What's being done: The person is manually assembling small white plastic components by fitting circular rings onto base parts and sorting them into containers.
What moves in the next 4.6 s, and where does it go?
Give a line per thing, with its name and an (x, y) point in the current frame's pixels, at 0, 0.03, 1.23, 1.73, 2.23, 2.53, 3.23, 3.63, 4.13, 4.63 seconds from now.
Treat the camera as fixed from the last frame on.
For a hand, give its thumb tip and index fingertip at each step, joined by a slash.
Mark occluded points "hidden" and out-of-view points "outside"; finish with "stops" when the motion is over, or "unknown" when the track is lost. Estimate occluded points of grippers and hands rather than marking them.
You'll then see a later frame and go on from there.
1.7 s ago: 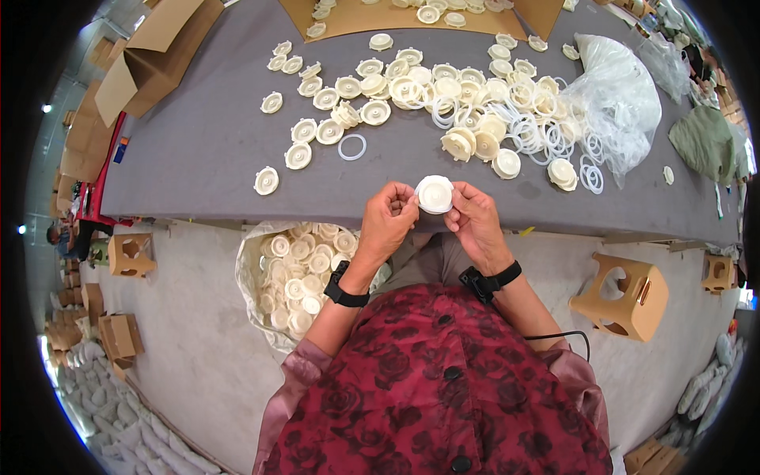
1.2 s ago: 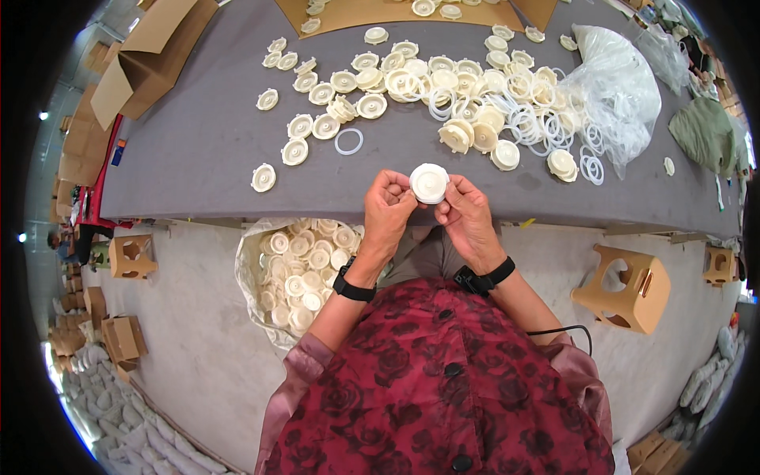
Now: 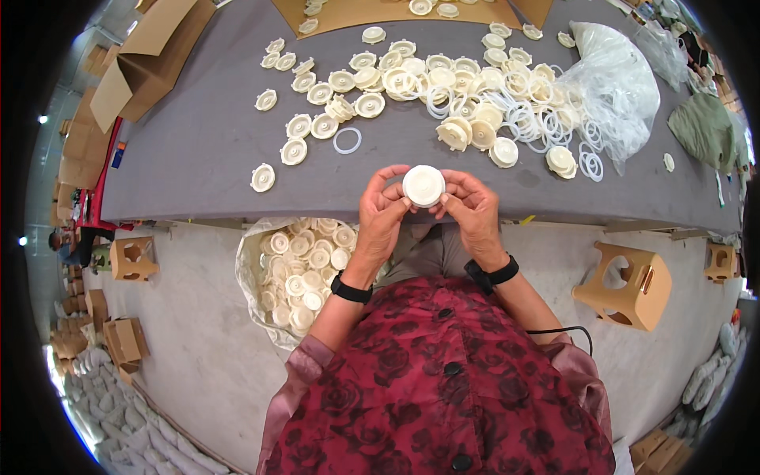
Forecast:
cream plastic cap: (423, 185) (423, 186) (433, 195) (433, 207) (432, 198) (439, 204) (433, 211) (439, 206) (431, 220) (315, 253)
translucent sealing ring: (423, 188) (423, 189) (433, 193) (433, 203) (432, 196) (439, 202) (433, 208) (439, 204) hidden hidden
left hand: (409, 197)/(406, 173) (409, 197)/(407, 172) (418, 201)/(422, 187) (417, 207)/(421, 193) (415, 201)/(419, 194) (419, 211)/(423, 199) (415, 211)/(420, 203) (416, 208)/(418, 196) (419, 216)/(420, 211) (322, 254)/(317, 239)
right hand: (442, 196)/(437, 175) (443, 194)/(437, 173) (449, 191)/(446, 173) (445, 211)/(438, 187) (442, 205)/(438, 178) (445, 211)/(438, 197) (444, 218)/(438, 192) (448, 215)/(446, 189) (439, 223)/(429, 204) (460, 150)/(464, 136)

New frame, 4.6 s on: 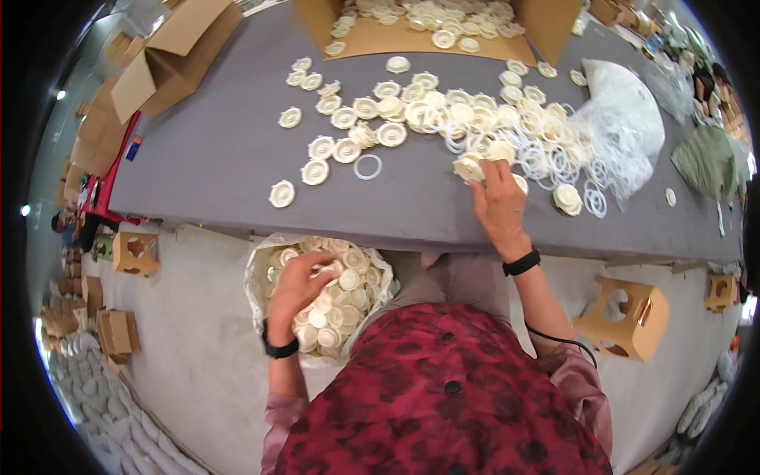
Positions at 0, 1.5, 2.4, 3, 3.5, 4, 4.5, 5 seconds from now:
cream plastic cap: (469, 169) (446, 212) (434, 215) (426, 217) (429, 211) (446, 211) (429, 215) (458, 211)
translucent sealing ring: (368, 167) (440, 211) (426, 210) (419, 212) (422, 205) (439, 206) (424, 210) (457, 212)
left hand: (336, 272)/(332, 257) (435, 220)/(435, 208) (418, 210)/(414, 202) (412, 205)/(413, 201) (414, 201)/(412, 192) (425, 204)/(423, 198) (418, 209)/(414, 205) (440, 207)/(439, 199)
right hand: (475, 184)/(481, 171) (452, 209)/(452, 211) (445, 213)/(452, 211) (434, 214)/(440, 208) (437, 212)/(442, 200) (451, 209)/(455, 201) (436, 217)/(442, 214) (471, 216)/(472, 194)

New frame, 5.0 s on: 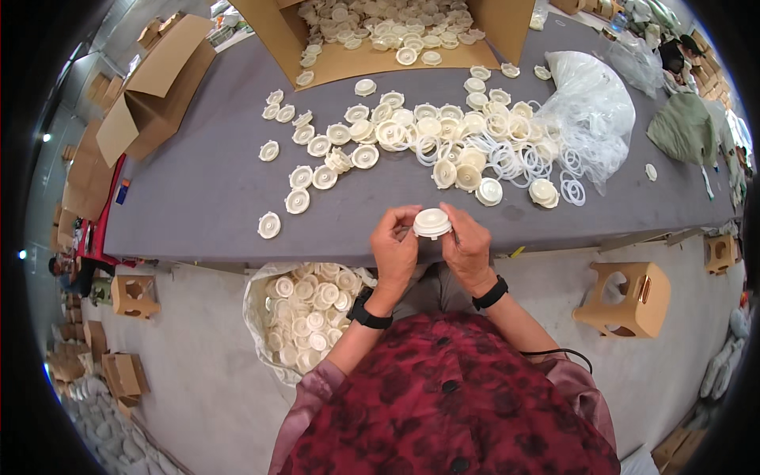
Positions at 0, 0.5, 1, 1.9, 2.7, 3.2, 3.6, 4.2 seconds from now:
cream plastic cap: (431, 222) (427, 216) (424, 213) (428, 242) (427, 233) (424, 246) (421, 254) (426, 240)
translucent sealing ring: (431, 223) (428, 217) (424, 214) (428, 239) (426, 231) (423, 242) (421, 252) (426, 238)
left hand: (416, 221)/(414, 213) (418, 230)/(418, 219) (416, 229)/(416, 220) (413, 244)/(422, 225) (419, 240)/(417, 210) (407, 246)/(410, 233) (410, 250)/(421, 242) (410, 244)/(413, 231)
right hand: (447, 225)/(444, 204) (448, 222)/(446, 195) (437, 226)/(437, 207) (444, 230)/(435, 215) (444, 230)/(438, 227) (443, 236)/(438, 229) (436, 247)/(430, 239) (445, 235)/(439, 229)

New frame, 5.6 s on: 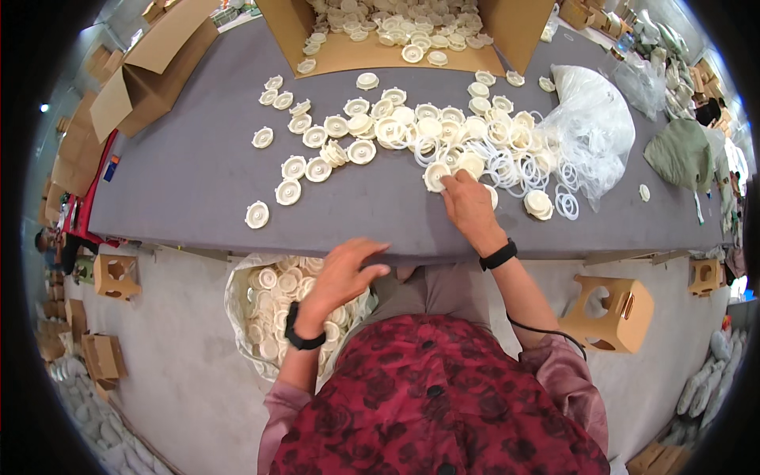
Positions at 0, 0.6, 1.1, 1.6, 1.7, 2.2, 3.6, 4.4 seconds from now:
cream plastic cap: (437, 177) (395, 216) (401, 215) (402, 221) (401, 221) (407, 236) (408, 239) (406, 251)
translucent sealing ring: hidden hidden (414, 188) (403, 222) (403, 223) (408, 241) (408, 241) (407, 253)
left hand: (384, 270)/(385, 243) (393, 224)/(391, 220) (395, 220)/(400, 213) (394, 227)/(396, 221) (393, 229)/(395, 222) (392, 239)/(402, 230) (394, 248)/(396, 235) (387, 241)/(401, 238)
right hand: (446, 193)/(446, 184) (447, 161)/(443, 159) (431, 189)/(429, 182) (419, 242)/(410, 230) (421, 242)/(416, 230) (429, 235)/(426, 220) (428, 241)/(421, 232) (424, 242)/(416, 247)

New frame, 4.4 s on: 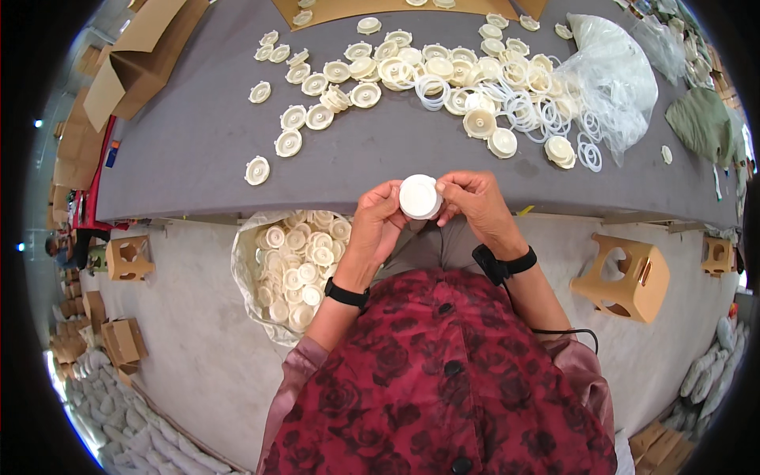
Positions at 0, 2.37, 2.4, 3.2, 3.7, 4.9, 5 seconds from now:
cream plastic cap: (419, 197) (415, 214) (418, 213) (415, 222) (319, 245) hidden hidden
translucent sealing ring: (420, 199) (416, 211) (419, 209) (415, 218) hidden hidden hidden
cream plastic cap: hidden hidden hidden hidden (455, 105) (412, 132) (418, 145)
left hand: (398, 187)/(414, 184) (414, 204)/(418, 205) (414, 202)/(419, 201) (410, 213)/(413, 211) (325, 255)/(321, 236) (396, 135)/(401, 132) (400, 145)/(408, 139)
right hand: (439, 187)/(430, 193) (430, 209)/(424, 196) (432, 207)/(425, 195) (423, 211)/(420, 203) (447, 113)/(452, 102) (439, 132)/(438, 131) (434, 142)/(433, 140)

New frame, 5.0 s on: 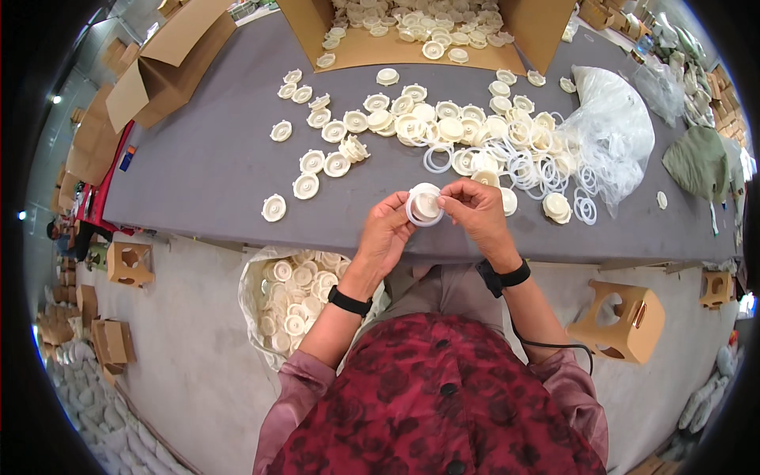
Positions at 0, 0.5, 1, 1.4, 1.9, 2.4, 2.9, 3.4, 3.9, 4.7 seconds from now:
cream plastic cap: (425, 202) (425, 222) (422, 225) (425, 222) (425, 216) (426, 215) (426, 225) (423, 239) (427, 256) (428, 251)
translucent sealing ring: (424, 208) (424, 223) (423, 227) (426, 224) (425, 219) (427, 217) (426, 226) (423, 238) (428, 251) (428, 247)
left hand: (409, 201)/(417, 195) (410, 221)/(418, 213) (408, 229)/(417, 220) (412, 225)/(418, 218) (414, 226)/(419, 214) (419, 230)/(417, 214) (409, 236)/(413, 218) (401, 237)/(412, 227) (418, 248)/(426, 249) (412, 243)/(417, 234)
right hand: (440, 200)/(439, 199) (439, 213)/(441, 213) (443, 220)/(440, 216) (436, 228)/(441, 218) (436, 228)/(435, 213) (434, 233)/(440, 206) (440, 238)/(444, 209) (444, 247)/(442, 237) (443, 250)/(436, 241) (448, 245)/(443, 241)

